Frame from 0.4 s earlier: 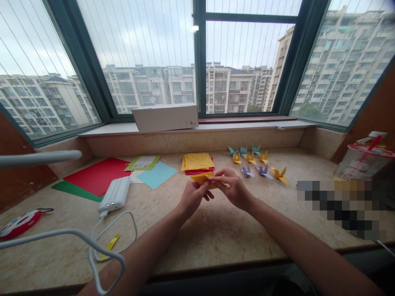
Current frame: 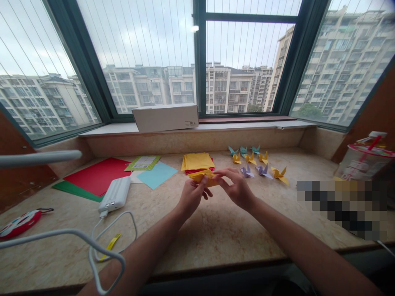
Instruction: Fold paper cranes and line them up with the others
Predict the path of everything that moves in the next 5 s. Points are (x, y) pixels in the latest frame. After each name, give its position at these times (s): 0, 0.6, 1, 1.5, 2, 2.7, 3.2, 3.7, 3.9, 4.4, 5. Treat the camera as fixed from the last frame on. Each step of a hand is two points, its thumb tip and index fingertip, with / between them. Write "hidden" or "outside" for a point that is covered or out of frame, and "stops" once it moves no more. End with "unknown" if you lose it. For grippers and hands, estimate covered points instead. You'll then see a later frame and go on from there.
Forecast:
right hand: (217, 178)/(213, 174) (212, 183)/(211, 184) (214, 179)/(214, 177) (215, 185)/(211, 185) (215, 179)/(216, 181) (214, 180)/(214, 170) (216, 178)/(216, 175) (214, 182)/(210, 179) (216, 183)/(208, 176) (217, 180)/(211, 171) (216, 182)/(209, 176)

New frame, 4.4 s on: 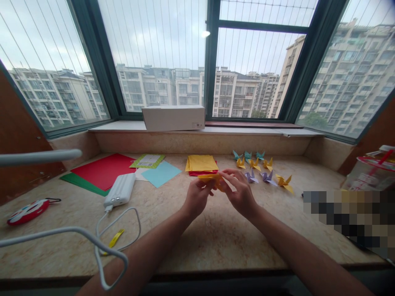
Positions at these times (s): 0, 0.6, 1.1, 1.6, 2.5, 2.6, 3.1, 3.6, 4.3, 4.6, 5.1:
right hand: (222, 182)/(217, 173) (221, 185)/(215, 178) (220, 187)/(213, 173) (222, 181)/(218, 179) (218, 184)/(218, 182) (220, 182)/(219, 182) (220, 186)/(213, 177) (218, 184)/(211, 177) (221, 178)/(215, 178) (218, 181)/(213, 183) (219, 180)/(220, 180)

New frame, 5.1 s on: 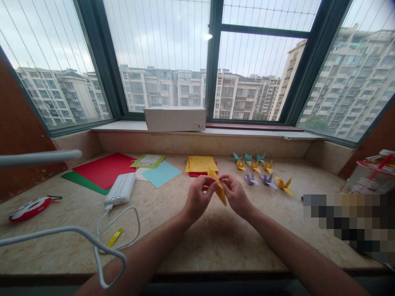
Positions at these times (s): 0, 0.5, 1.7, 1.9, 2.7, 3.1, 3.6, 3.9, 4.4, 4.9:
left hand: (217, 183)/(216, 184) (215, 182)/(216, 183) (212, 181)/(216, 179) (215, 185)/(219, 179) (217, 183)/(216, 180) (217, 182)/(213, 187) (214, 179)/(213, 181) (217, 182)/(213, 173) (217, 183)/(217, 179) (216, 183)/(218, 174)
right hand: (219, 181)/(219, 181) (217, 184)/(216, 180) (220, 185)/(216, 181) (221, 182)/(219, 181) (220, 180)/(214, 180) (220, 181)/(216, 182) (222, 181)/(217, 180) (220, 181)/(219, 172) (222, 184)/(217, 183) (223, 181)/(217, 177)

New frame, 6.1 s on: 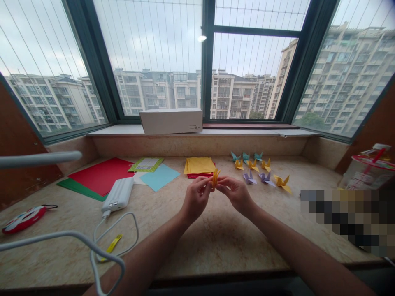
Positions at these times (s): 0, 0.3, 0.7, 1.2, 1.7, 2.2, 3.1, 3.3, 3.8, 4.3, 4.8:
partly folded yellow paper crane: (215, 178) (214, 177) (214, 178) (214, 179) (215, 180) (215, 178) (216, 182) (215, 181) (214, 181) (216, 182) (218, 186)
left hand: (214, 183)/(219, 182) (217, 186)/(222, 183) (213, 183)/(220, 182) (213, 183)/(212, 176) (215, 185)/(214, 180) (216, 185)/(214, 184) (217, 185)/(217, 185) (217, 185)/(211, 174) (217, 185)/(214, 182) (216, 185)/(217, 183) (220, 189)/(220, 191)
right hand: (217, 187)/(215, 185) (217, 185)/(216, 183) (218, 185)/(219, 182) (217, 187)/(218, 178) (220, 185)/(221, 183) (219, 186)/(219, 183) (222, 184)/(219, 184) (220, 184)/(222, 179) (217, 185)/(215, 174) (220, 184)/(219, 181) (220, 182)/(220, 181)

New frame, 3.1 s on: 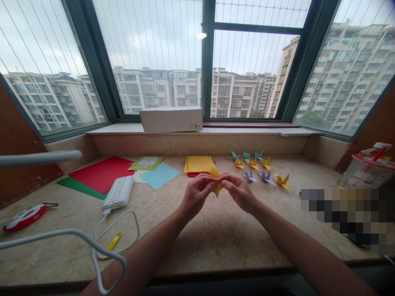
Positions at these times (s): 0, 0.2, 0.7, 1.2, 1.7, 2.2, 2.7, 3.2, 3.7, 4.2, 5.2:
left hand: (217, 184)/(218, 184) (217, 184)/(211, 173) (217, 184)/(214, 181) (216, 184)/(218, 182) (220, 187)/(220, 190) (219, 186)/(220, 189) (213, 182)/(215, 176) (216, 185)/(217, 179) (217, 184)/(213, 187) (218, 184)/(214, 176) (214, 180)/(217, 182)
right hand: (222, 183)/(219, 183) (220, 183)/(222, 177) (218, 184)/(215, 173) (220, 183)/(219, 179) (220, 181)/(220, 180) (222, 179)/(221, 179) (219, 184)/(216, 181) (222, 180)/(219, 180) (218, 183)/(218, 183) (219, 181)/(222, 176) (220, 181)/(216, 184)

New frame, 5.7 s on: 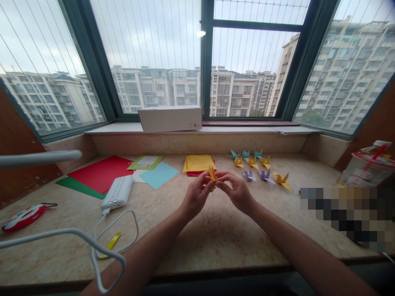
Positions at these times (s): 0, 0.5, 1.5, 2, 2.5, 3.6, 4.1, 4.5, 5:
left hand: (216, 182)/(216, 176) (215, 181)/(219, 176) (217, 186)/(218, 173) (217, 186)/(215, 176) (216, 185)/(212, 175) (215, 180)/(208, 174) (213, 178)/(207, 174) (216, 181)/(213, 176) (216, 180)/(211, 175)
right hand: (217, 184)/(217, 184) (218, 183)/(217, 183) (219, 184)/(219, 171) (219, 182)/(218, 172) (220, 183)/(217, 176) (219, 180)/(223, 176) (220, 181)/(219, 179) (219, 181)/(218, 170) (217, 182)/(216, 171)

